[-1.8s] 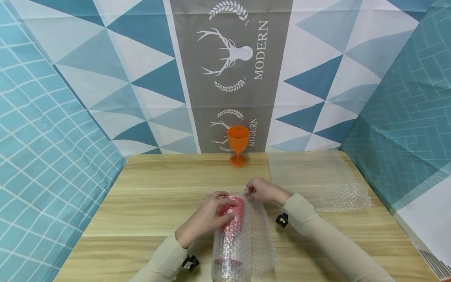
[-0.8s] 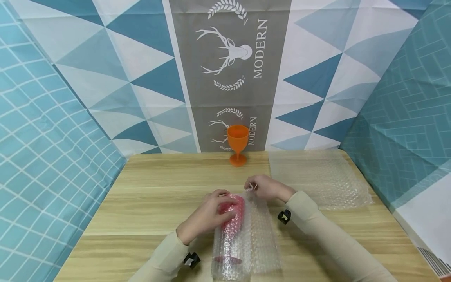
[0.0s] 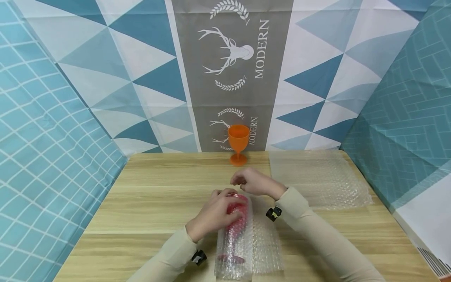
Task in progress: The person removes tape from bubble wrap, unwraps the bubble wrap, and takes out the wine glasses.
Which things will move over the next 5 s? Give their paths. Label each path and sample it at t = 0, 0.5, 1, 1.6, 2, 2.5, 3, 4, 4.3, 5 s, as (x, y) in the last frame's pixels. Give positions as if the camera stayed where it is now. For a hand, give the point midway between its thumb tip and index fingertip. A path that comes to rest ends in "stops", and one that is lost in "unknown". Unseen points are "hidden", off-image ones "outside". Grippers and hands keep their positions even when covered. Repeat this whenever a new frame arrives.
red plastic wine glass: (235, 226) (235, 226) (232, 226) (229, 225) stops
left hand: (240, 210) (241, 212) (235, 209) (226, 209) (220, 208) (219, 208) (219, 208) (219, 207) (221, 203) (225, 198)
right hand: (234, 187) (239, 200) (239, 197) (242, 190) (244, 187) (245, 186) (238, 184) (239, 208) (239, 208) (243, 211)

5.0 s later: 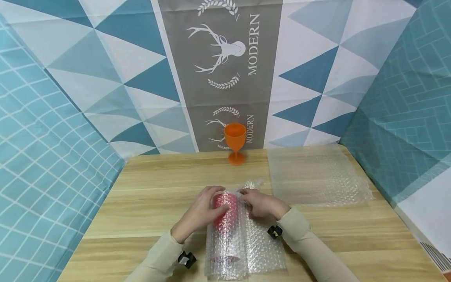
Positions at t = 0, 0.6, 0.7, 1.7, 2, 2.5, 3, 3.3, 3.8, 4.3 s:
left hand: (222, 199) (222, 199) (222, 199) (216, 197) (215, 197) (212, 198) (210, 201) (215, 202) stops

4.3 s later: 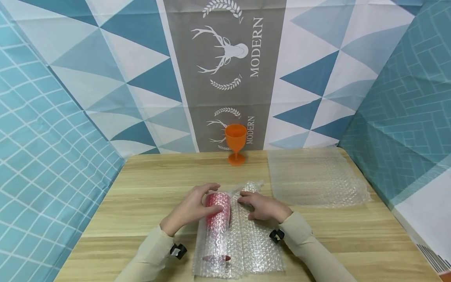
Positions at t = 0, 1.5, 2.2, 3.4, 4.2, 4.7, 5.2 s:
left hand: (217, 198) (212, 192) (212, 191) (207, 188) (203, 184) (200, 183) (197, 182)

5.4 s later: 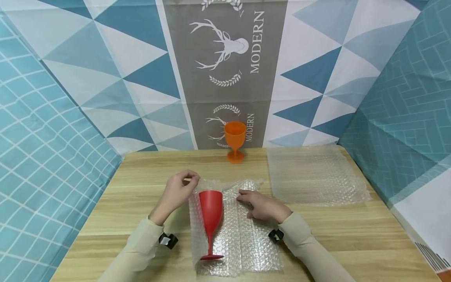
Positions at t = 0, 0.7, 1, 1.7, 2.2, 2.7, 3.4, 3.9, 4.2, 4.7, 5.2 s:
clear bubble wrap sheet: (230, 227) (229, 228) (229, 227) (229, 227) (228, 227) (226, 227) (218, 226) (215, 227) stops
left hand: (194, 179) (189, 179) (187, 178) (188, 177) (183, 178) (179, 178) (175, 177) (166, 183) (163, 187) (155, 191) (160, 207)

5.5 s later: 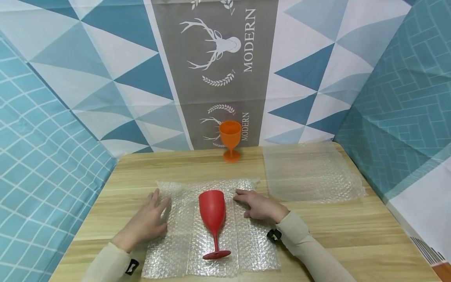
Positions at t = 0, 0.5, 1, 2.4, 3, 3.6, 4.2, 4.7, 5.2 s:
left hand: (161, 213) (170, 213) (187, 215) (189, 219) (188, 223) unknown
right hand: (234, 209) (235, 209) (234, 210) (227, 216) (227, 218) (230, 217) (227, 221) (220, 227) (216, 240)

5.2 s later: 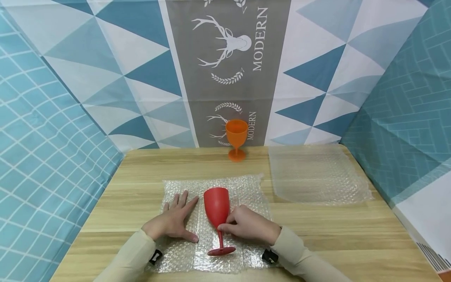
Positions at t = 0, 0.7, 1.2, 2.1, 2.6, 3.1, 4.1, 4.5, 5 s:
red plastic wine glass: (218, 217) (218, 217) (219, 214) (214, 216) (214, 217) (222, 212) (224, 208) (224, 204) (227, 199)
right hand: (220, 237) (218, 245) (218, 240) (217, 238) (211, 234) (214, 225) (216, 217) (216, 212) (217, 202)

